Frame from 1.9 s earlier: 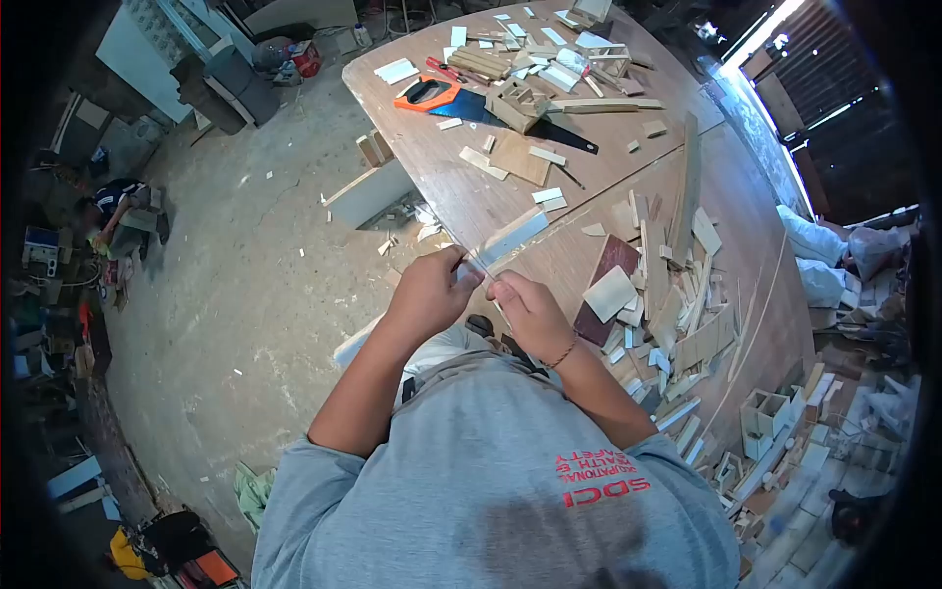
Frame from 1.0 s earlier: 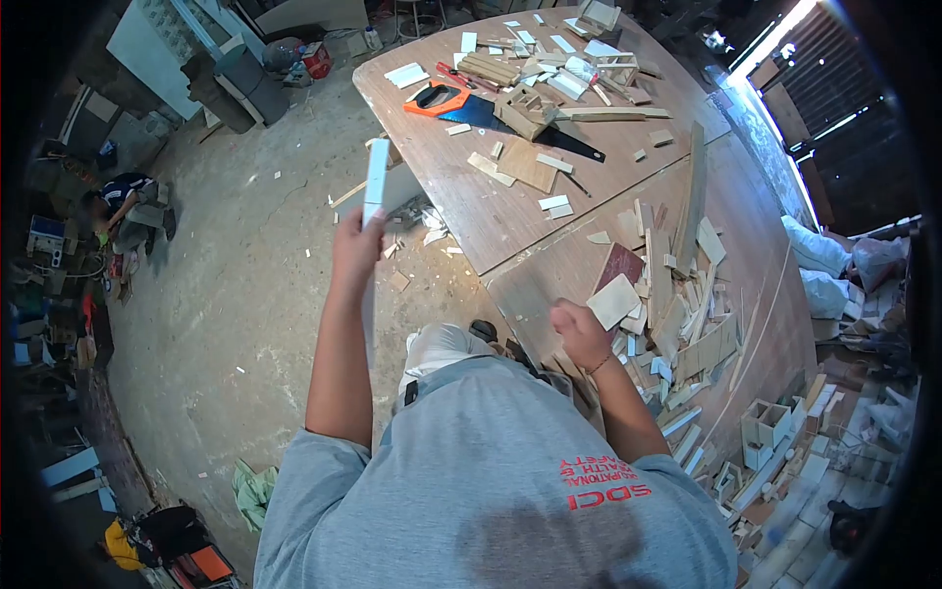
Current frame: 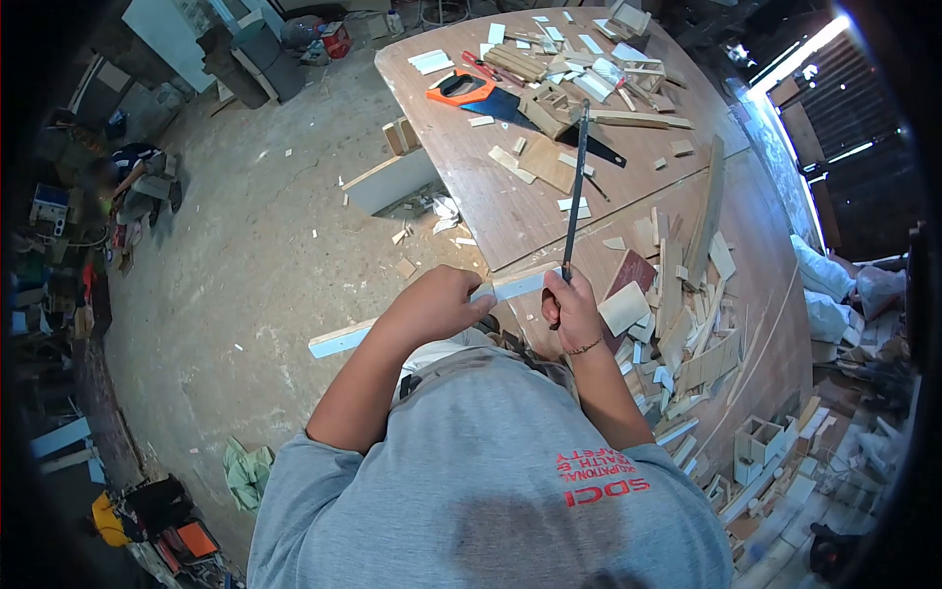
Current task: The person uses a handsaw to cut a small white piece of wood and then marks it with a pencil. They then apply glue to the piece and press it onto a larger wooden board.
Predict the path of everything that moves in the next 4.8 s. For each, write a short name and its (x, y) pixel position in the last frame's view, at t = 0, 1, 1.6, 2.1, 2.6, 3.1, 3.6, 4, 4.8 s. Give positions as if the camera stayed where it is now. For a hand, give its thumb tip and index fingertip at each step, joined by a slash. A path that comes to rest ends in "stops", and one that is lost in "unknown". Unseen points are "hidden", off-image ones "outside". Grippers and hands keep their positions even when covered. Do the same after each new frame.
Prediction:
long white-faced wood strip: (445, 306) (470, 286) (466, 293) (464, 295) (462, 295) (466, 293) (466, 294) (469, 292) (461, 292)
thin hacksaw blade: (575, 203) (549, 291) (499, 286) (495, 283) (495, 295) (500, 299) (510, 306) (498, 285) (495, 283)
left hand: (491, 300)/(466, 304) (486, 287)/(472, 286) (477, 296)/(465, 289) (477, 294)/(465, 292) (478, 293)/(467, 293) (481, 293)/(468, 293) (482, 294)/(469, 293) (481, 296)/(469, 290) (470, 294)/(464, 293)
right hand: (549, 271)/(549, 281) (548, 300)/(551, 278) (508, 320)/(503, 286) (505, 319)/(500, 286) (517, 327)/(511, 306) (522, 330)/(514, 311) (539, 346)/(529, 325) (512, 309)/(504, 288) (507, 310)/(506, 302)

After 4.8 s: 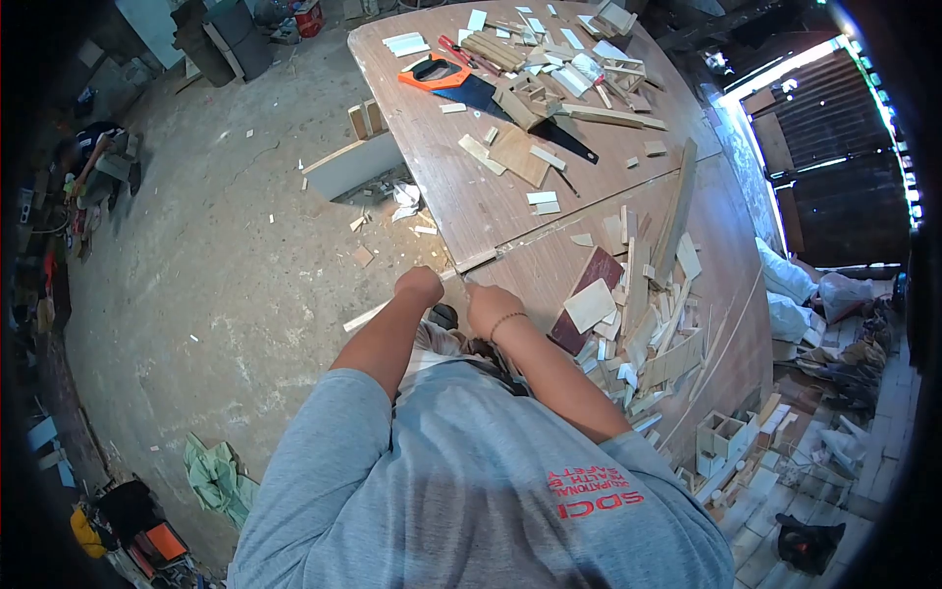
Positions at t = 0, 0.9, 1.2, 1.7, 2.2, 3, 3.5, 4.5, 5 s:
left hand: (433, 287)/(427, 286) (432, 289)/(429, 287) (433, 287)/(428, 286) (452, 283)/(434, 284) (453, 274)/(432, 285) stops
right hand: (474, 307)/(473, 298) (480, 319)/(479, 310) (479, 307)/(478, 298) (472, 302)/(468, 282) (490, 321)/(483, 310) (478, 312)/(481, 304) (480, 325)/(483, 315) (482, 313)/(480, 298) (470, 295)/(470, 288)

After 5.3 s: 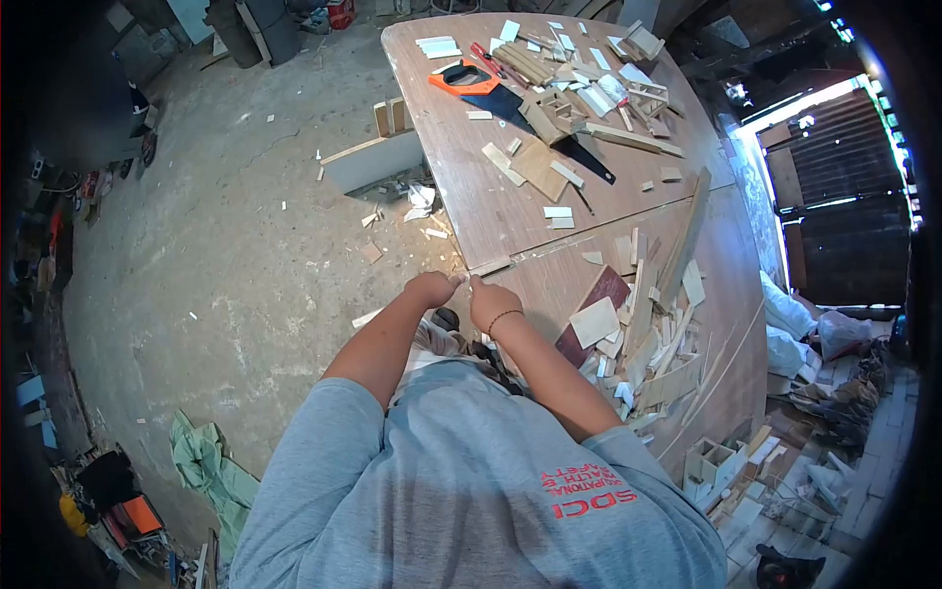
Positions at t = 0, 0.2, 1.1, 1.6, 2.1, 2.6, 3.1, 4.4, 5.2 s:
thin hacksaw blade: (468, 274) (477, 284) (480, 290) (470, 274) (469, 273) (475, 281) stops
right hand: (480, 296)/(481, 288) (493, 308)/(490, 298) (505, 325)/(500, 309) (489, 298)/(485, 285) (485, 299)/(481, 287) (492, 306)/(489, 291) (486, 303)/(484, 291) (485, 312)/(486, 306) (486, 313)/(484, 299)

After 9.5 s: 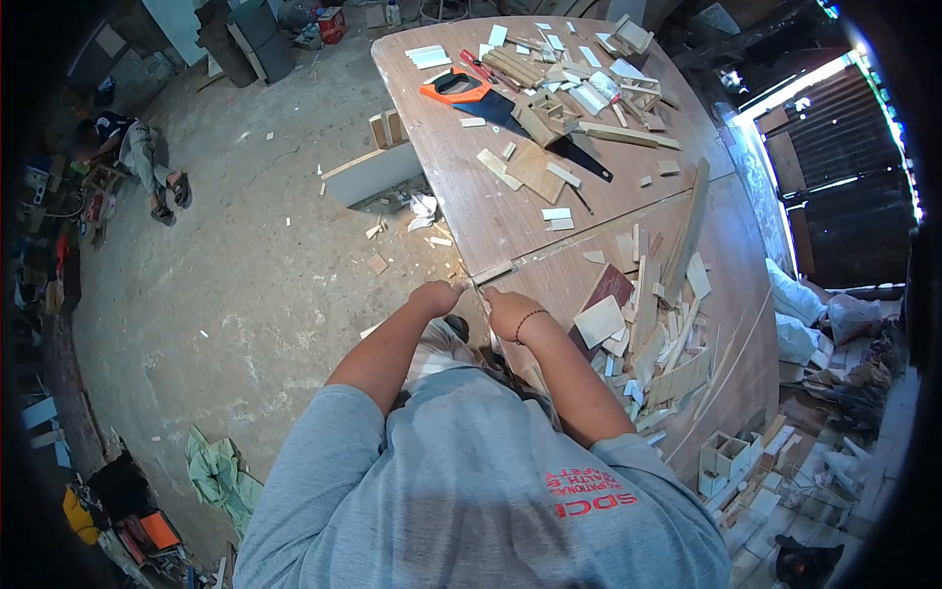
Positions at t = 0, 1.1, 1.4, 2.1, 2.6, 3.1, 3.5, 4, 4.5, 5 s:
long white-faced wood strip: (439, 296) (438, 296) (439, 294) (447, 293) (468, 238) (460, 226) (497, 261) (481, 276) (487, 259) (482, 279)
thin hacksaw blade: (475, 286) (471, 281) (479, 293) (513, 320) (535, 270) (590, 310) (622, 264) (617, 258) (619, 259) (605, 263)
left hand: (467, 283)/(446, 295) (463, 283)/(446, 301) (467, 281)/(446, 298) (475, 280)/(456, 299) (476, 210)/(470, 245) (448, 195)/(457, 249) (526, 284)/(494, 272) (521, 312)/(509, 285) (528, 297)/(517, 274) (528, 309)/(501, 294)
right hand: (503, 315)/(493, 295) (479, 301)/(478, 292) (496, 325)/(494, 313) (542, 377)/(541, 351) (561, 345)/(568, 340) (579, 318)/(586, 315) (597, 293)/(640, 262) (550, 316)/(572, 303) (553, 308)/(572, 288) (538, 310)/(557, 302)

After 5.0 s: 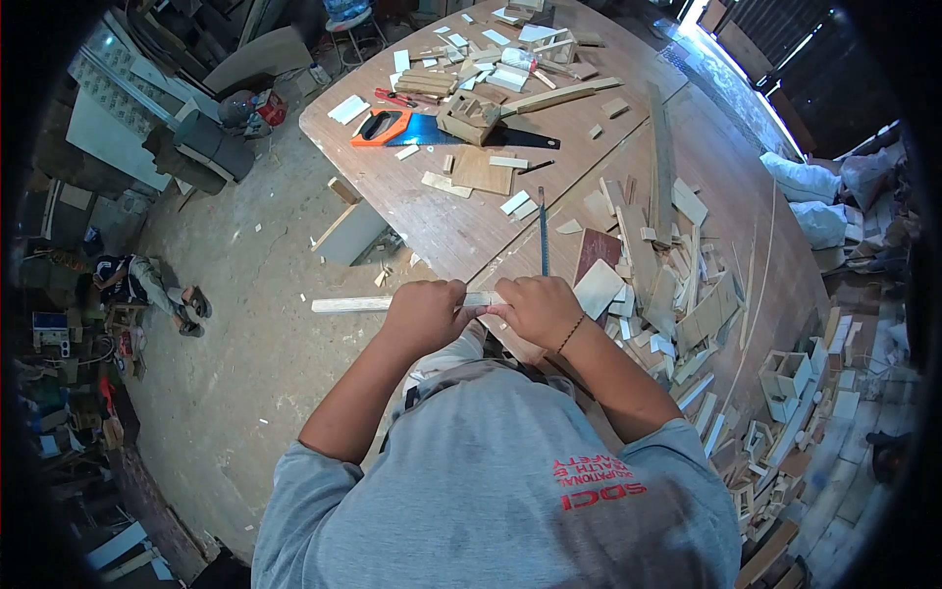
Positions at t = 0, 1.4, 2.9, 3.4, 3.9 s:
long white-faced wood strip: (427, 302) (443, 314) stops
thin hacksaw blade: (543, 239) (450, 294) (448, 295) (452, 299) (460, 308)
left hand: (480, 313)/(451, 308) (455, 306)/(448, 313) stops
right hand: (491, 310)/(510, 295) (478, 326)/(479, 310) (464, 314)/(453, 294) (471, 323)/(459, 303) (485, 340)/(471, 316)

